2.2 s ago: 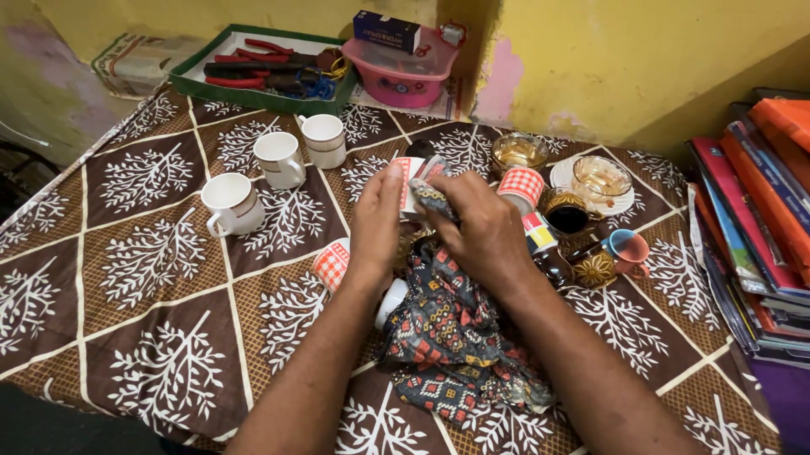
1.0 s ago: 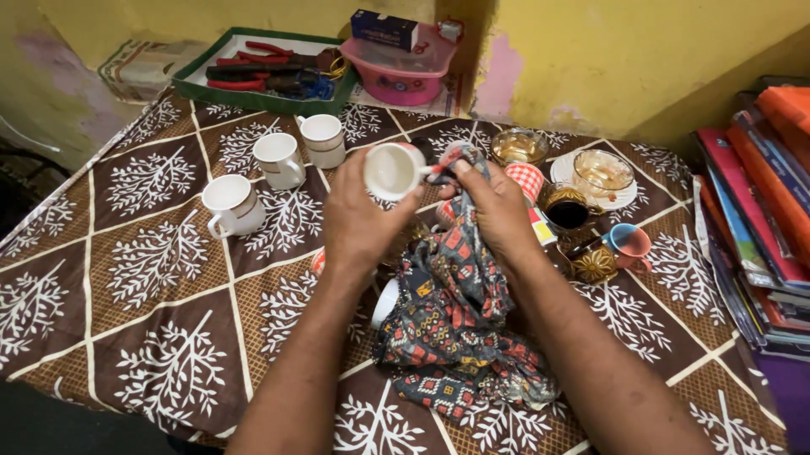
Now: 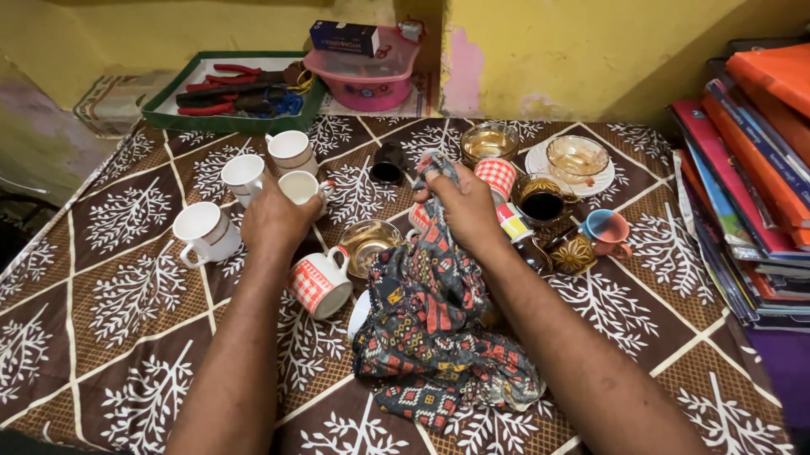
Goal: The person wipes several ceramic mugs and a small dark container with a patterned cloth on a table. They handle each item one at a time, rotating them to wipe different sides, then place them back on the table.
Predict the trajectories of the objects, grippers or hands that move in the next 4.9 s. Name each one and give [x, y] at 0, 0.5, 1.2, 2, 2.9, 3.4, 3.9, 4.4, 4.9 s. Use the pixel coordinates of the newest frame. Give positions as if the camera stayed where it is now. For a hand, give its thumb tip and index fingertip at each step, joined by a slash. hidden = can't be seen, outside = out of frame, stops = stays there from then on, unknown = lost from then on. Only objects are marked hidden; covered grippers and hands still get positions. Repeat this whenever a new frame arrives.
small dark glossy mug: [389, 163] [389, 163] [400, 151] [378, 177] [360, 185] [358, 185] [376, 196] [360, 191] [373, 202]
dark patterned cloth: [430, 310] [430, 310] [438, 310] [434, 280] [430, 313] [427, 320] [422, 331] [423, 332] [418, 340]
left hand: [324, 201]/[265, 180] [384, 165]/[351, 161] [406, 164]/[381, 142] [356, 160]/[367, 162] [362, 179]/[357, 165] [366, 184]/[355, 167] [374, 192]/[380, 171] [355, 184]/[357, 169] [353, 174]/[369, 182]
right hand: [431, 173]/[421, 167] [441, 170]/[430, 168] [440, 166]/[449, 174] [463, 154]/[450, 151] [426, 199]/[439, 185] [413, 219]/[388, 184] [410, 206]/[421, 191] [397, 245]/[392, 196] [400, 229]/[386, 212]

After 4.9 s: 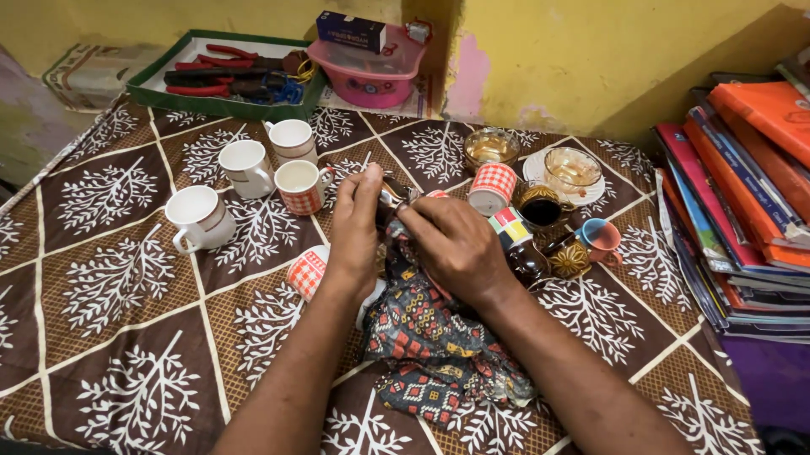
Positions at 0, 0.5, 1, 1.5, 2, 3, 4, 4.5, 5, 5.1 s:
left hand: [370, 170]/[382, 179] [383, 177]/[384, 174] [377, 179]/[383, 169] [373, 181]/[376, 179] [385, 178]/[389, 173] [385, 182]/[390, 173] [373, 180]/[392, 175] [369, 174]/[393, 178] [361, 172]/[377, 187] [361, 172]/[376, 188]
right hand: [416, 227]/[406, 208] [426, 224]/[428, 203] [425, 222]/[426, 200] [416, 231]/[414, 212] [419, 232]/[414, 205] [419, 229]/[417, 213] [418, 234]/[415, 220] [417, 234]/[410, 209] [411, 248]/[396, 212] [412, 246]/[400, 213]

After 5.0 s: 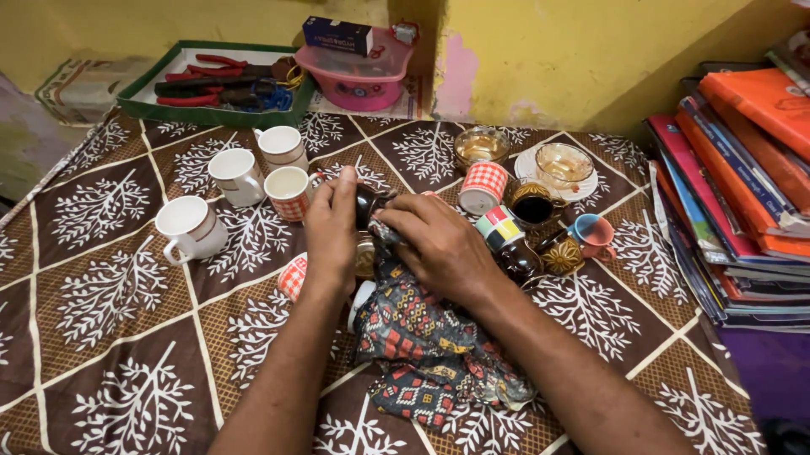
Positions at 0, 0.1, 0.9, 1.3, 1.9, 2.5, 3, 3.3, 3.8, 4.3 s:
small dark glossy mug: [368, 206] [369, 205] [368, 208] [378, 210] [373, 209] [384, 193] [384, 205] [375, 206] [353, 194] [368, 204]
dark patterned cloth: [420, 335] [421, 334] [418, 335] [416, 336] [417, 332] [419, 330] [419, 324] [417, 316] [428, 287] [439, 286]
left hand: [346, 173]/[363, 188] [345, 173]/[362, 188] [347, 178]/[361, 192] [358, 179]/[364, 183] [347, 169]/[368, 197] [366, 179]/[376, 157] [366, 179]/[377, 185] [355, 178]/[370, 181] [316, 167]/[338, 176] [329, 169]/[361, 170]
right hand: [397, 248]/[380, 212] [398, 246]/[383, 213] [397, 240]/[388, 211] [402, 241]/[394, 212] [405, 233]/[394, 213] [426, 223]/[416, 192] [401, 226]/[399, 211] [406, 217]/[401, 204] [464, 164]/[454, 164] [492, 136]/[470, 146]

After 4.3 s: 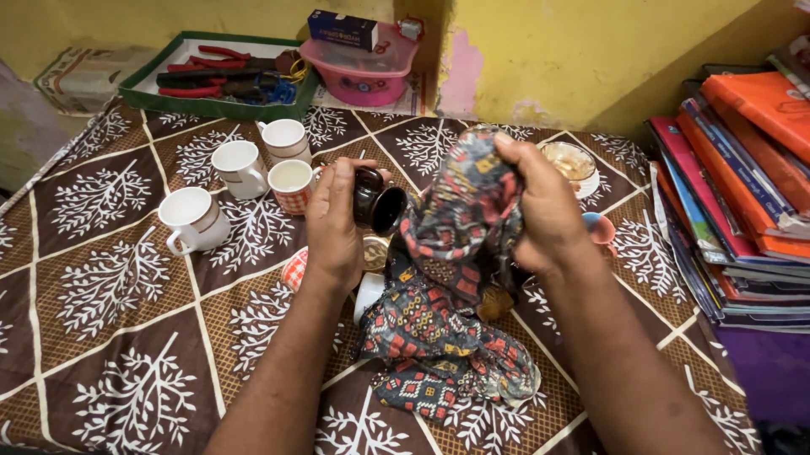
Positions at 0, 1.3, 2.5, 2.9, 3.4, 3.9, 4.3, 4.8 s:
small dark glossy mug: [376, 201] [381, 203] [396, 205] [395, 196] [397, 203] [396, 205] [396, 206] [401, 202]
dark patterned cloth: [445, 284] [430, 326] stops
left hand: [338, 165]/[370, 167] [356, 172]/[380, 170] [373, 190]/[389, 177] [375, 180]/[386, 165] [370, 177]/[388, 172] [372, 175]/[394, 179] [371, 179]/[392, 183] [383, 183]/[392, 170]
right hand: [503, 135]/[480, 145] [404, 217]/[410, 189] [421, 207]/[422, 188] [425, 202]/[424, 185] [424, 204]/[423, 185] [422, 211]/[423, 190] [425, 208]/[425, 190] [431, 201]/[430, 183]

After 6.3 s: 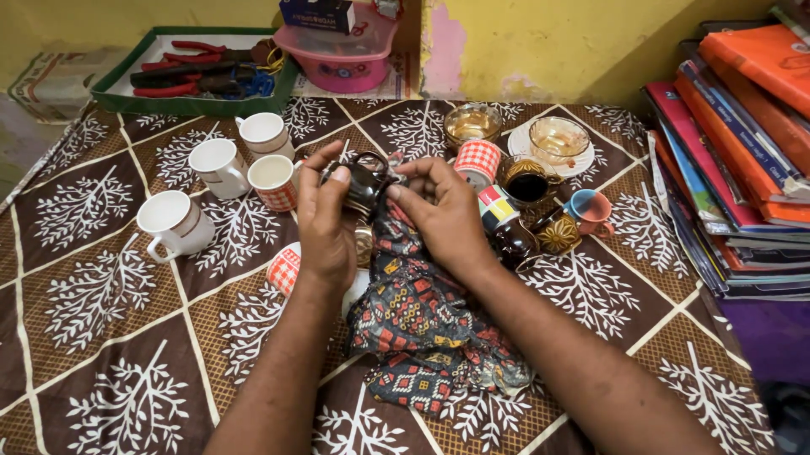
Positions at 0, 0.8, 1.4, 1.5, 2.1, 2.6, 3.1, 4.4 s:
small dark glossy mug: [359, 186] [367, 202] [349, 206] [345, 203] [354, 203] [350, 204] [346, 201] [353, 195]
left hand: [341, 172]/[337, 143] [348, 172]/[351, 164] [359, 184]/[353, 177] [354, 180]/[348, 176] [327, 169]/[328, 169] [334, 173]/[335, 171] [312, 166]/[322, 159] [329, 168]/[346, 164]
right hand: [393, 192]/[398, 175] [411, 173]/[406, 144] [382, 201]/[380, 178] [386, 203]/[383, 179] [380, 206]/[377, 175] [383, 200]/[384, 165] [386, 199]/[380, 189] [394, 209]/[382, 174]

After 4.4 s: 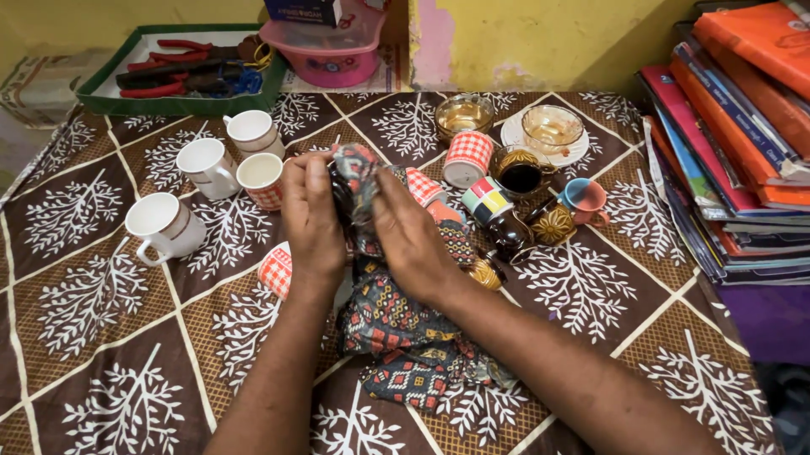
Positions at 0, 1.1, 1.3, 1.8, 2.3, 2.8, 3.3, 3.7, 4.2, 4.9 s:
small dark glossy mug: [340, 192] [348, 195] [346, 190] [363, 191] [374, 199] [360, 192] [352, 190] [347, 189] [343, 184] [344, 198]
left hand: [314, 166]/[332, 161] [316, 171]/[339, 163] [324, 170]/[344, 148] [340, 177]/[347, 140] [354, 187]/[360, 144] [335, 178]/[353, 137] [314, 176]/[342, 140] [305, 174]/[337, 141] [318, 171]/[345, 146] [305, 168]/[345, 154]
right hand: [381, 205]/[370, 170] [377, 194]/[373, 162] [372, 197]/[386, 156] [398, 176]/[376, 167] [407, 165]/[383, 158] [403, 176]/[376, 153] [401, 180]/[375, 160] [394, 183]/[370, 168] [360, 208]/[373, 167] [379, 186]/[362, 186]

